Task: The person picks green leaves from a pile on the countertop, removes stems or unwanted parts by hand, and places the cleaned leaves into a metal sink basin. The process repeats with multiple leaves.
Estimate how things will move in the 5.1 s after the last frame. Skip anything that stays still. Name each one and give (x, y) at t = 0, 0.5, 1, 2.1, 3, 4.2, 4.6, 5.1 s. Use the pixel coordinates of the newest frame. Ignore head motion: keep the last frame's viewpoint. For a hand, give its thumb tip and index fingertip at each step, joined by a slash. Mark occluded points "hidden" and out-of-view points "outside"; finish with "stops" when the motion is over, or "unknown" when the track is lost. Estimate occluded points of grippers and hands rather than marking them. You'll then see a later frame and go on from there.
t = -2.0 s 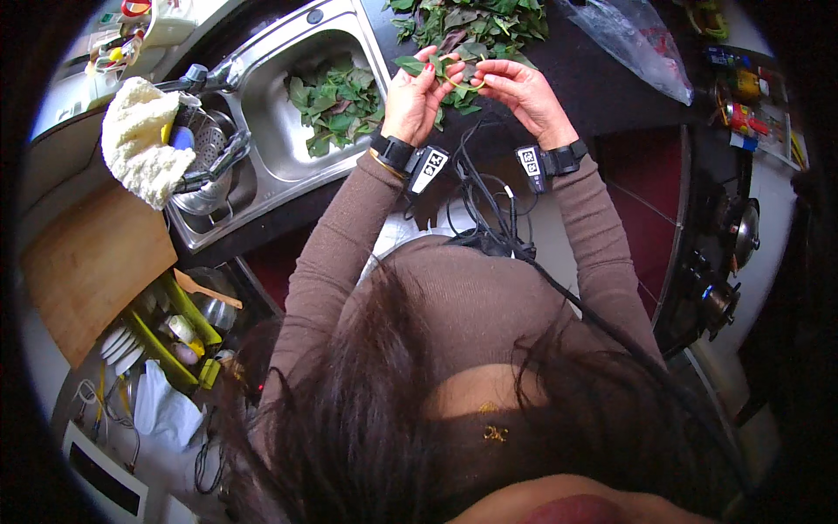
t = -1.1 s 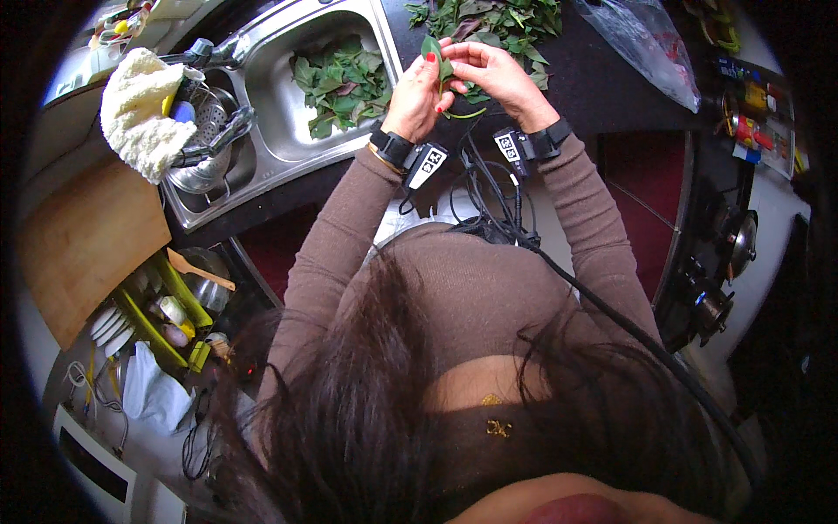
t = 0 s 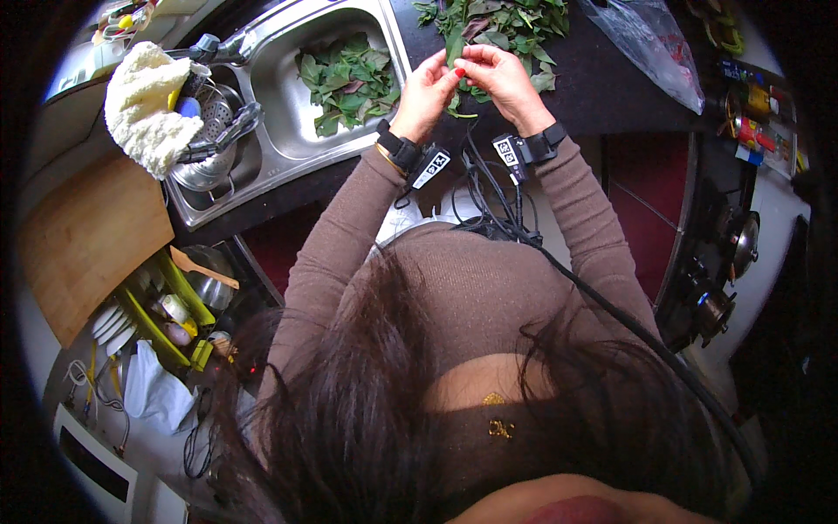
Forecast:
dull green leaf: hidden hidden hidden (497, 56) (461, 60) hidden hidden hidden
dark purplish leaf: hidden hidden hidden hidden hidden (483, 17) (483, 27) (460, 56)
left hand: (460, 69)/(459, 62) (438, 63)/(439, 63) (432, 63)/(419, 56) (424, 83)/(421, 67) (452, 61)/(449, 40) (374, 81)/(360, 61) (416, 85)/(417, 67) (452, 61)/(443, 46)
right hand: (458, 63)/(458, 51) (464, 53)/(461, 59) (458, 54)/(456, 53) (508, 54)/(508, 44) (492, 59)/(486, 51) (494, 38)/(485, 29) (496, 36)/(489, 32) (485, 59)/(473, 61)

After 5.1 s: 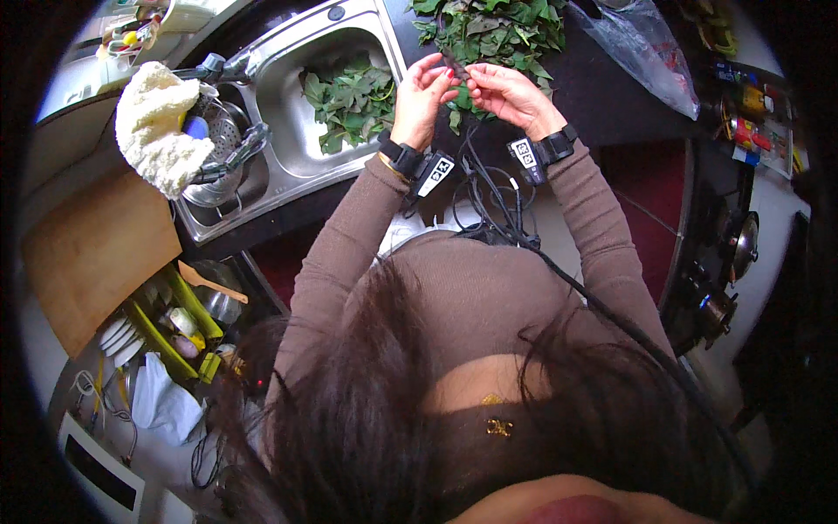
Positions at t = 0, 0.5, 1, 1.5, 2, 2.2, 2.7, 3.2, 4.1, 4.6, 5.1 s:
dark purplish leaf: (456, 68) (441, 70) (446, 79) (437, 81) hidden hidden hidden hidden hidden hidden hidden
green leaf with pale underside and red stem: hidden hidden hidden hidden outside outside (486, 28) (482, 42) (444, 78) (400, 85) hidden
left hand: (448, 74)/(439, 58) (440, 79)/(431, 62) (439, 80)/(440, 66) (419, 87)/(414, 70) (383, 103)/(371, 78) (400, 97)/(397, 74) (456, 82)/(458, 61) (470, 72)/(449, 44) (420, 66)/(431, 67) (380, 82)/(386, 83) (343, 105)/(326, 100)
right hand: (480, 71)/(468, 72) (450, 82)/(455, 75) (461, 76)/(461, 71) (465, 74)/(464, 72) (512, 15)/(508, 10) (508, 18)/(501, 6) (511, 29)/(508, 18) (503, 41)/(500, 29) (471, 70)/(464, 58) (464, 77)/(459, 65) (446, 83)/(428, 80)

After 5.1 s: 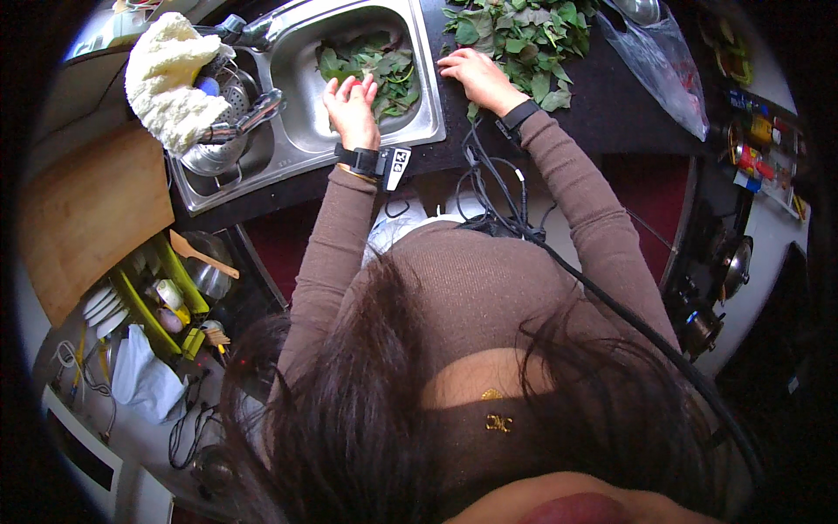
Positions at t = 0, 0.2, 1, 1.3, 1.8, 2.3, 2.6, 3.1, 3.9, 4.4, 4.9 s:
dark green leaf: (448, 58) (453, 56) (463, 71) (464, 77) (459, 80) (397, 83) hidden hidden hidden hidden hidden
broad green leaf with a hole: hidden hidden hidden hidden hidden hidden (469, 36) (477, 58) (467, 69) (390, 63) (392, 57)
left hand: (357, 84)/(339, 77) (409, 75)/(395, 63) (446, 69)/(450, 67) (442, 67)/(450, 67) (434, 67)/(444, 68) (379, 76)/(382, 71) (382, 81)/(353, 69) (451, 52)/(478, 60) (455, 80)/(443, 46) (400, 86)/(366, 52) (461, 79)/(456, 55)
right hand: (463, 75)/(445, 69) (463, 58)/(455, 48) (488, 59)/(480, 53) (484, 57)/(469, 57) (476, 68)/(473, 68) (475, 66)/(468, 59) (477, 53)/(472, 46) (494, 56)/(488, 46) (513, 92)/(506, 93) (536, 76)/(527, 71) (522, 56)/(525, 47)

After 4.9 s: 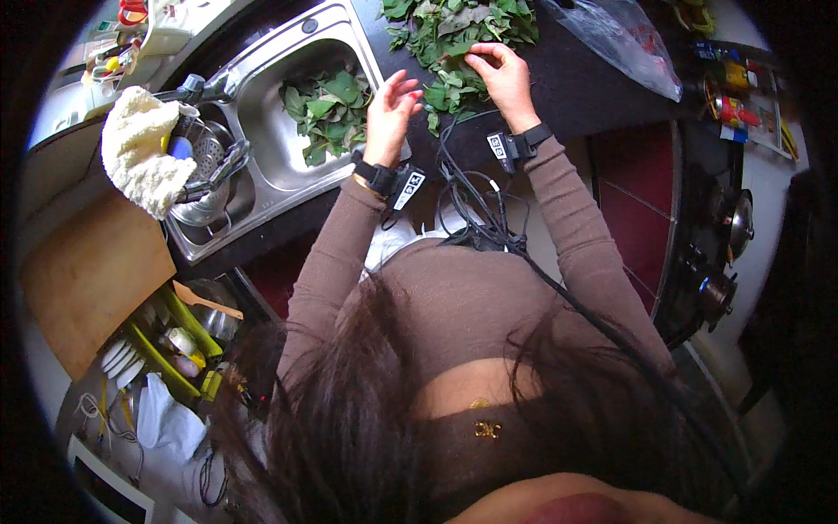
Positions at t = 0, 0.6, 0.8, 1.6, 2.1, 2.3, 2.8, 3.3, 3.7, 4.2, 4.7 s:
green leaf: (461, 54) (453, 72) (451, 70) (404, 94) hidden hidden hidden hidden hidden hidden hidden
pointed green leaf: hidden hidden hidden hidden hidden (433, 48) (436, 62) (432, 80) (433, 88) (436, 87) (391, 92)
left hand: (413, 96)/(404, 73) (437, 80)/(437, 71) (434, 90)/(436, 79) (400, 97)/(380, 80) (374, 120)/(352, 100) (393, 118)/(382, 95) (428, 78)/(419, 66) (416, 78)/(416, 78) (411, 82)/(415, 81) (412, 85)/(414, 87) (370, 100)/(370, 97)
right hand: (469, 59)/(470, 49) (467, 67)/(463, 47) (471, 62)/(453, 66) (462, 74)/(459, 60) (434, 64)/(427, 52) (432, 59)/(432, 45) (439, 68)/(441, 62) (448, 71)/(447, 78) (444, 77)/(449, 77) (448, 72)/(450, 71) (464, 59)/(457, 64)

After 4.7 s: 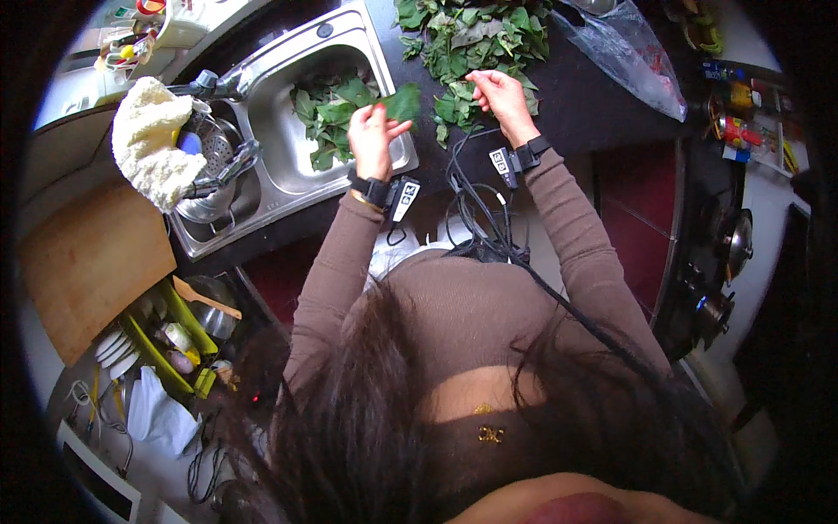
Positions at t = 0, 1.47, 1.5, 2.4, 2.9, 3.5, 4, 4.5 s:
large green leaf: hidden (457, 96) (457, 96) (450, 99) (460, 84) (411, 137) (421, 131) (448, 125)
left hand: (379, 109)/(379, 106) (445, 93)/(444, 88) (443, 92)/(443, 89) (420, 93)/(433, 92) (403, 98)/(415, 98) (392, 126)/(398, 114) (398, 122)/(419, 113) (429, 118)/(428, 99)
right hand: (474, 73)/(467, 78) (470, 74)/(465, 79) (471, 73)/(466, 80) (463, 107)/(464, 81) (479, 93)/(473, 69) (447, 146)/(441, 137) (437, 151)/(427, 134) (463, 114)/(453, 109)

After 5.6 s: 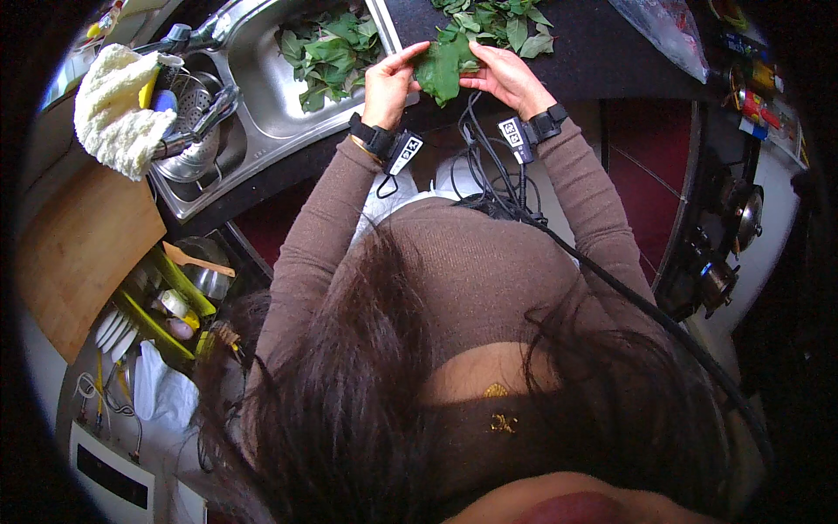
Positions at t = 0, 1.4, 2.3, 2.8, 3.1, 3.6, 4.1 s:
large green leaf: (443, 68) (440, 85) (342, 55) (330, 53) stops
small green leaf sprig: hidden hidden (457, 40) (450, 37) (437, 47) (453, 65) (444, 48)
left hand: (415, 67)/(423, 45) (427, 97)/(428, 76) (339, 79)/(320, 63) (407, 56)/(407, 43) (426, 28)/(445, 28) (424, 17)/(442, 12) (453, 50)/(453, 49)
right hand: (474, 43)/(459, 50) (467, 78)/(453, 64) (468, 75)/(459, 71) (463, 45)/(451, 30) (470, 61)/(441, 55) (457, 52)/(449, 47) (458, 63)/(445, 20)

